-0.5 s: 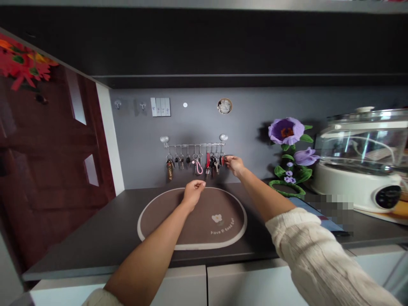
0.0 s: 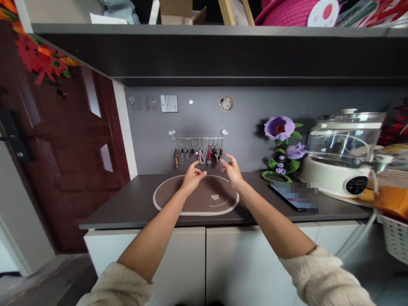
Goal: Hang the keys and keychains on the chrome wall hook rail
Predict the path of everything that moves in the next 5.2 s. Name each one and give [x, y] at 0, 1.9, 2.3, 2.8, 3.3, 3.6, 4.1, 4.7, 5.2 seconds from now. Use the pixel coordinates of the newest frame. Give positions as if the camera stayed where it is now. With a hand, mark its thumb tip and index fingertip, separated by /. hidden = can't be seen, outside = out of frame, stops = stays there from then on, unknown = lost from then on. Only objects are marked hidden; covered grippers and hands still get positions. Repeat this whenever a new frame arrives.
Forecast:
keys with brown leather strap: [177, 158] [187, 151] [188, 142] [173, 186] stops
black-headed keys on a ring: [192, 151] [192, 151] [192, 151] [192, 151] [182, 150] [179, 146] [180, 170] hidden hidden
keys with pink loop strap: [201, 156] [201, 156] [201, 156] [201, 156] [202, 151] [204, 136] [206, 155] [208, 183] [208, 183]
keys with red strap: [209, 154] [213, 151] [212, 140] [218, 185] [219, 188] stops
dark and silver key bunch: [215, 155] [217, 146] [216, 132] [216, 179] stops
keys with reddish fob: [221, 152] [224, 144] [224, 130] [223, 183] [224, 183] [224, 183] hidden hidden hidden
left hand: [206, 172]/[199, 161] [190, 144]/[185, 143] [190, 134]/[187, 132] [186, 179]/[179, 180] [185, 152]/[185, 153] [180, 147]/[181, 150] [184, 169]/[181, 174] [165, 141]/[163, 158] [170, 155]/[169, 167]
right hand: [222, 161]/[224, 155] [214, 146]/[225, 141] [214, 135]/[219, 129] [204, 172]/[210, 168] [200, 153]/[202, 153] [203, 133]/[203, 139] [200, 183]/[204, 184] [209, 143]/[210, 159] [198, 155]/[198, 168]

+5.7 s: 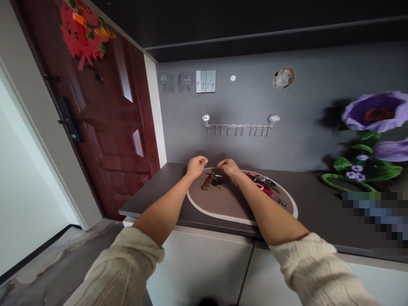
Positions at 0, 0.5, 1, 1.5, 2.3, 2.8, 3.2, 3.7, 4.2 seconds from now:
keys with brown leather strap: [207, 182] [207, 182] [207, 182] [209, 177] [214, 172] [213, 166] [214, 154] [208, 144] [208, 146]
left hand: [207, 160]/[208, 161] [206, 165]/[208, 166] [208, 164]/[210, 164] [208, 162]/[210, 163] [207, 156]/[208, 158] [208, 152]/[209, 154] [200, 150]/[202, 152] [199, 152]/[201, 154] [198, 152]/[200, 155]
right hand: [218, 166]/[217, 166] [214, 171]/[217, 174] [214, 170]/[214, 171] [214, 163]/[213, 165] [214, 158]/[214, 158] [213, 154]/[215, 156] [216, 142]/[217, 144] [212, 134]/[210, 136] [212, 135]/[211, 138]

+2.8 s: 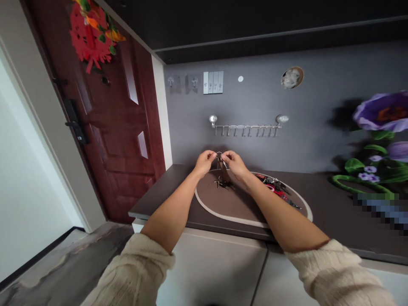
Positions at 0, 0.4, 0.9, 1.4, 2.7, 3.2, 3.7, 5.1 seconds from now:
keys with brown leather strap: [222, 167] [222, 155] [216, 145] [215, 148] stops
small silver key bunch: [218, 183] [218, 183] [218, 183] [218, 183] [218, 183] [218, 183] [216, 179] [220, 171]
left hand: [216, 154]/[217, 156] [208, 152]/[209, 154] [206, 153]/[207, 156] [205, 153]/[207, 156] [216, 168]/[217, 169] [221, 176]/[220, 179] [220, 172]/[220, 174] [221, 162]/[221, 162]
right hand: [222, 155]/[223, 157] [224, 143]/[225, 145] [219, 136]/[217, 137] [219, 137]/[217, 139] [224, 170]/[223, 168] [225, 178]/[222, 178] [224, 178]/[222, 180] [222, 165]/[222, 166]

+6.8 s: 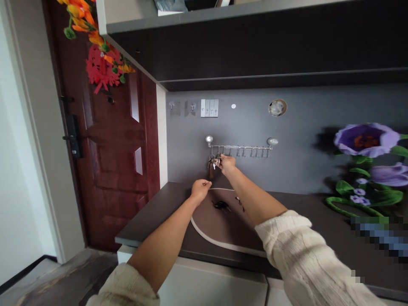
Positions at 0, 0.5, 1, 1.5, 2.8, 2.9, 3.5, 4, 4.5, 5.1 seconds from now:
small black-headed key set: [218, 205] [218, 205] [218, 205] [218, 205] [217, 201] [216, 200] [217, 192] [218, 195] [221, 190] [227, 165]
left hand: [211, 182]/[212, 186] [211, 183]/[212, 186] [213, 188]/[212, 188] [213, 206]/[216, 200] [215, 195]/[214, 197] [215, 193]/[214, 195] [216, 185]/[215, 186] [219, 186]/[217, 187] [219, 185]/[218, 185] [217, 188]/[216, 189]
right hand: [221, 155]/[220, 155] [221, 159]/[220, 159] [222, 167]/[221, 165] [223, 193]/[222, 191] [222, 200]/[221, 201] [222, 199]/[221, 200] [220, 190]/[218, 189] [219, 189]/[219, 190] [223, 185]/[222, 187] [229, 161]/[229, 162]

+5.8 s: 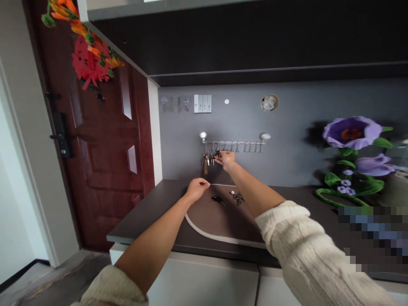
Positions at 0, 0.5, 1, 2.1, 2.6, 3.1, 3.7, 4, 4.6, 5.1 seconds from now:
black-headed keys on a ring: [218, 200] [218, 200] [218, 200] [218, 200] [214, 195] [213, 189] [215, 188] [217, 186] [226, 161] [225, 156]
left hand: [210, 184]/[210, 186] [210, 184]/[209, 185] [211, 188]/[210, 187] [212, 193]/[213, 195] [209, 185]/[210, 188] [210, 182]/[210, 183] [213, 182]/[213, 183] [213, 182]/[212, 183] [213, 188]/[214, 190] [212, 187]/[213, 190]
right hand: [219, 151]/[219, 151] [220, 154]/[220, 154] [222, 159]/[221, 158] [220, 194]/[216, 194] [220, 194]/[217, 196] [215, 187]/[213, 187] [217, 184]/[215, 186] [219, 181]/[218, 183] [228, 157]/[227, 158] [227, 152]/[226, 152]

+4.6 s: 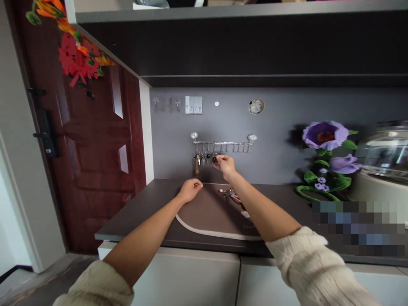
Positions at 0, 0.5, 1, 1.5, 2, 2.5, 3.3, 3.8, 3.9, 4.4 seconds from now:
left hand: [203, 186]/[203, 188] [201, 185]/[203, 188] [201, 186]/[203, 188] [203, 190]/[203, 191] [224, 196]/[224, 192] [224, 195]/[226, 197] [219, 181]/[221, 182] [214, 175]/[215, 176] stops
right hand: [217, 157]/[216, 157] [216, 152]/[216, 152] [217, 156]/[216, 155] [223, 162]/[222, 162] [231, 186]/[228, 187] [229, 191]/[226, 190] [229, 191]/[226, 190] [228, 181]/[225, 182] [228, 180]/[225, 181] [222, 186]/[219, 183]

